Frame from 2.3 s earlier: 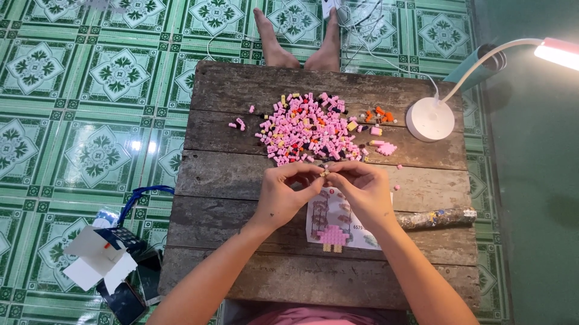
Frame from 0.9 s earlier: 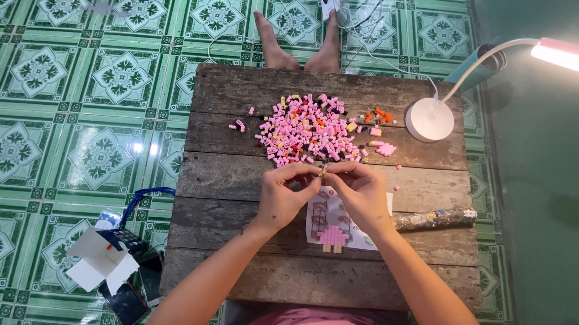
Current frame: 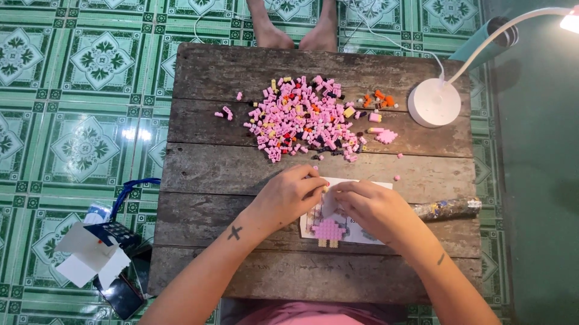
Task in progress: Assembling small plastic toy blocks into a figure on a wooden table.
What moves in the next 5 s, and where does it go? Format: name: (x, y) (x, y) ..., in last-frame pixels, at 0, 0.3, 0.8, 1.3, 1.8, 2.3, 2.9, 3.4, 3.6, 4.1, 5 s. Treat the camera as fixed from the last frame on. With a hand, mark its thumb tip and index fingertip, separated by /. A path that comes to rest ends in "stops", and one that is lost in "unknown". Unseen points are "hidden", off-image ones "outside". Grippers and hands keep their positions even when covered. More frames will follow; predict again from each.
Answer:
right hand: (341, 203)/(337, 199) (339, 196)/(337, 190) (335, 192)/(334, 189) (333, 191)/(331, 188) (334, 190)/(332, 187) (331, 191)/(330, 188) (332, 196)/(330, 188) (334, 197)/(332, 190) (333, 193)/(332, 188) (333, 190)/(333, 188) (335, 196)/(331, 194)

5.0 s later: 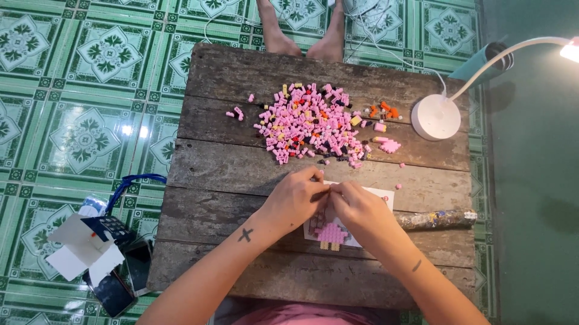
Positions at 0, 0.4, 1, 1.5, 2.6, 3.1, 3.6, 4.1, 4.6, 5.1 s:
right hand: (339, 201)/(336, 199) (336, 200)/(333, 194) (338, 196)/(338, 191) (337, 196)/(337, 191) (336, 199)/(336, 193) (335, 199)/(333, 193) (341, 201)/(340, 201) (337, 202)/(336, 195) (336, 204)/(333, 201) (313, 157)/(314, 148)

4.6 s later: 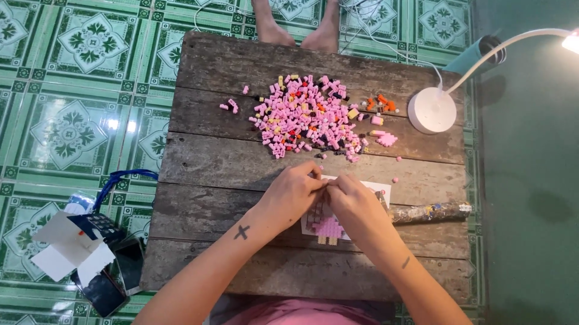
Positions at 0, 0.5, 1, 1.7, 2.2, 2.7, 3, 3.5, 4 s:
small yellow block assembly: hidden (329, 186) hidden hidden (336, 173) (332, 174) (332, 174) (333, 167) (334, 172)
left hand: (321, 188)/(325, 189) (323, 192)/(323, 184) (318, 190)/(312, 189) (326, 180)/(333, 174) (334, 173)/(340, 166) (335, 175)/(333, 167) (333, 174)/(333, 168) (331, 171)/(332, 164) (331, 174)/(334, 163)
right hand: (333, 199)/(331, 195) (310, 150)/(311, 142) (276, 134)/(276, 129) (347, 169)/(346, 161) (340, 178)/(339, 166) (339, 173)/(338, 172) (336, 174)/(338, 173) (347, 173)/(341, 166) (347, 175)/(342, 162)

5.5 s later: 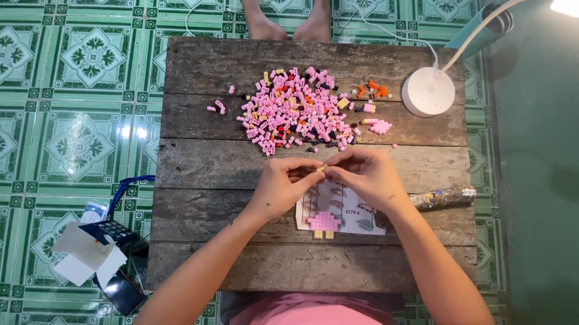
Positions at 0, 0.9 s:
small yellow block assembly: (320, 169) (323, 183)
tiny yellow block: (324, 167) (326, 182)
left hand: (320, 175)/(323, 163) (319, 186)/(323, 180)
right hand: (328, 172)/(327, 162) (330, 210)/(339, 211)

